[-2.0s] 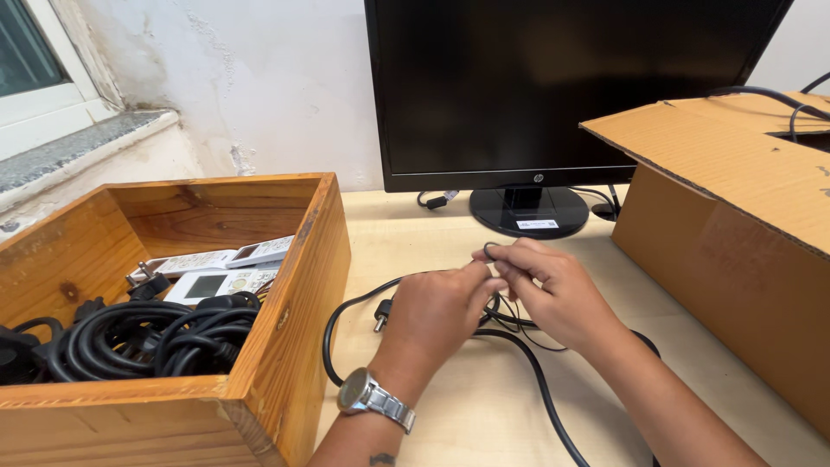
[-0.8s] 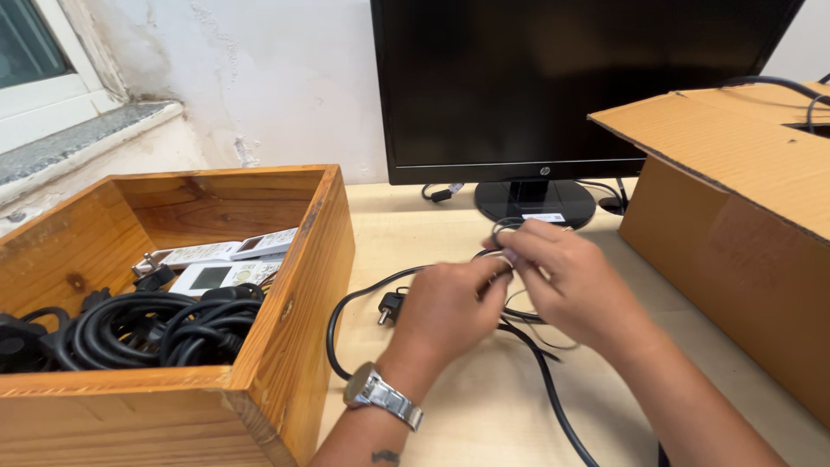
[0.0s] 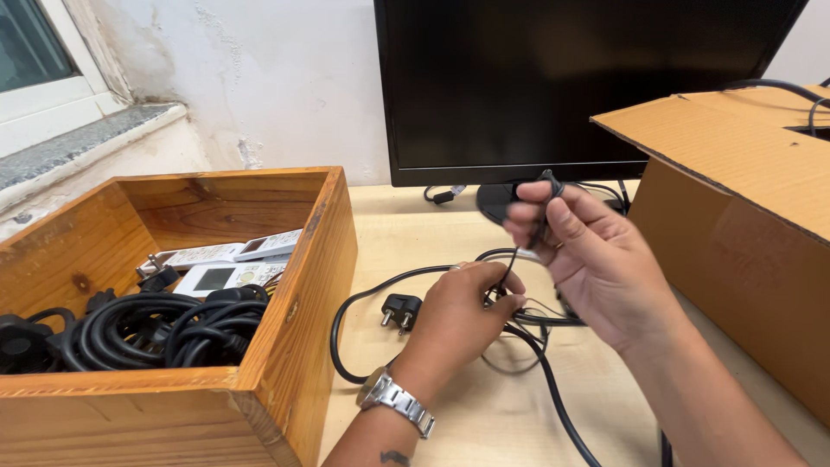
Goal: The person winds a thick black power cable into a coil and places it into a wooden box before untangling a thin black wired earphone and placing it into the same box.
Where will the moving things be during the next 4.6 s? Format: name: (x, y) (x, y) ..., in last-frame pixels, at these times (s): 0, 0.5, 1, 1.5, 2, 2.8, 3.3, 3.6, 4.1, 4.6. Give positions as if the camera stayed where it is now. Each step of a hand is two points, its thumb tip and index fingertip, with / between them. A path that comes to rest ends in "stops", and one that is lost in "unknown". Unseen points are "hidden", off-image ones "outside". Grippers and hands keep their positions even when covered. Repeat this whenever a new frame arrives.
thin black wired earphone: (521, 253) (511, 262) (531, 226) (553, 263) (501, 287) (515, 275) (495, 267) (453, 261) (466, 255) (491, 275)
left hand: (522, 299)/(513, 297) (456, 225)/(473, 255) (417, 247)/(414, 274) (509, 321)/(495, 324) (446, 226)/(458, 255) (512, 252)/(494, 276) (478, 228)/(481, 256) (419, 204)/(434, 225) (430, 202)/(444, 224) (465, 233)/(475, 253)
right hand: (560, 205)/(530, 193) (550, 247)/(546, 246) (657, 184)/(626, 188) (636, 175)/(630, 148) (560, 247)/(547, 278) (524, 244)/(514, 266) (518, 228)/(462, 251) (466, 286)/(442, 314) (499, 277)/(529, 300) (537, 283)/(557, 306)

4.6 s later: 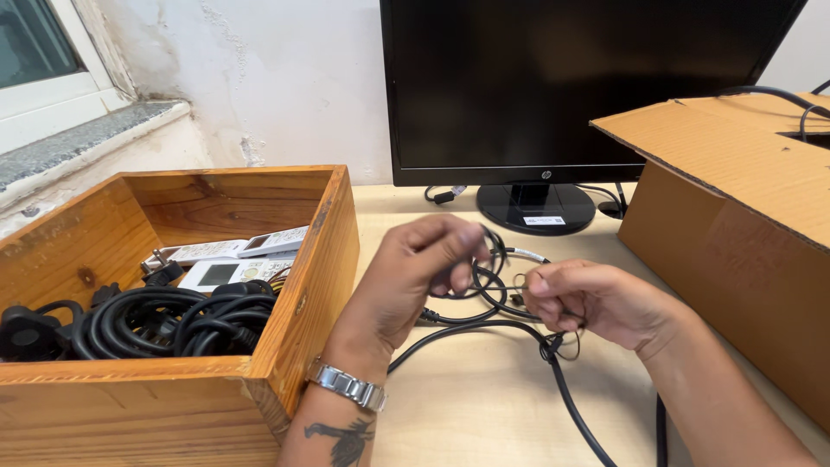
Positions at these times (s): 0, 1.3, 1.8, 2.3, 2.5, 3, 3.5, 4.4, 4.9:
thin black wired earphone: (493, 272) (452, 263) (404, 230) (410, 228) (394, 220) (512, 243) (445, 238) (516, 300) (463, 254)
left hand: (469, 231)/(479, 250) (434, 242)/(456, 254) (357, 211)/(377, 216) (358, 198)/(379, 216) (336, 198)/(360, 213) (489, 272)/(473, 292) (418, 214)/(443, 207) (503, 320)/(494, 323) (455, 234)/(482, 248)
right hand: (538, 281)/(557, 303) (469, 269)/(456, 285) (474, 279)/(460, 317) (537, 269)/(527, 290) (568, 251)/(560, 272) (610, 202)/(594, 216) (501, 327)/(484, 336) (571, 258)/(578, 284) (520, 272)/(490, 298)

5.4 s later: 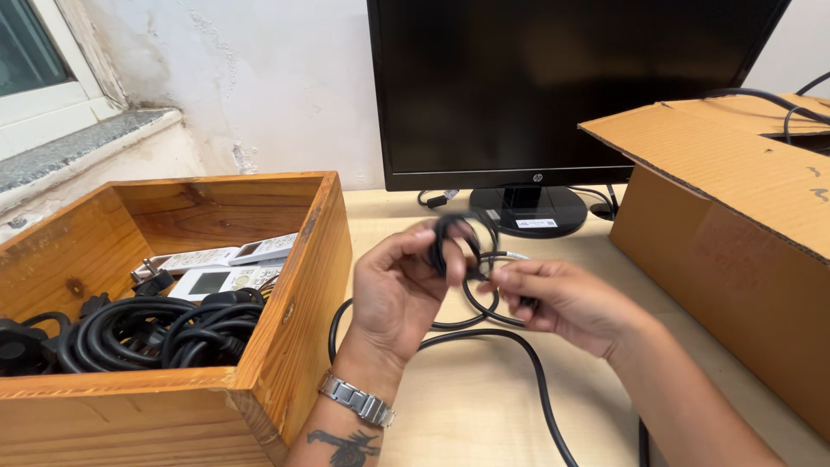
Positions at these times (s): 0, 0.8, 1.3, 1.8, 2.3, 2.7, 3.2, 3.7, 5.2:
thin black wired earphone: (463, 246) (489, 292) (444, 244) (218, 193) (244, 273) (227, 273) (240, 257) stops
thick black power cable: (493, 324) (493, 324) (493, 324) (493, 324) (493, 324) (493, 324) (493, 324) (496, 315) (475, 310)
left hand: (421, 231)/(455, 233) (486, 262)/(492, 281) (458, 223)/(423, 219) (188, 187)/(179, 167) (232, 295)/(227, 289) (220, 257)/(229, 242) (358, 186)/(356, 172) (466, 301)/(465, 292) (468, 313)/(467, 300)
right hand: (501, 271)/(487, 289) (511, 267)/(475, 254) (472, 242)/(454, 214) (214, 183)/(213, 188) (249, 278)/(244, 269) (237, 278)/(240, 262) (398, 183)/(381, 187) (526, 284)/(537, 264) (477, 322)/(476, 296)

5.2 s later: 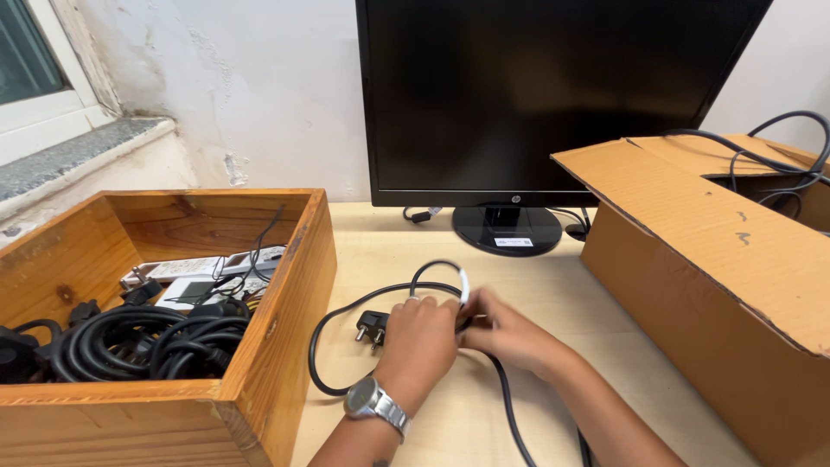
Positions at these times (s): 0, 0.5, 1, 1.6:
thick black power cable: (459, 324) (443, 346) (441, 308) (449, 302)
left hand: (451, 329)/(451, 316) (415, 348)/(422, 346) (408, 326)/(424, 297) (443, 313)/(430, 305)
right hand: (459, 337)/(459, 313) (472, 364)/(450, 343) (469, 290)/(456, 291) (464, 293)/(465, 247)

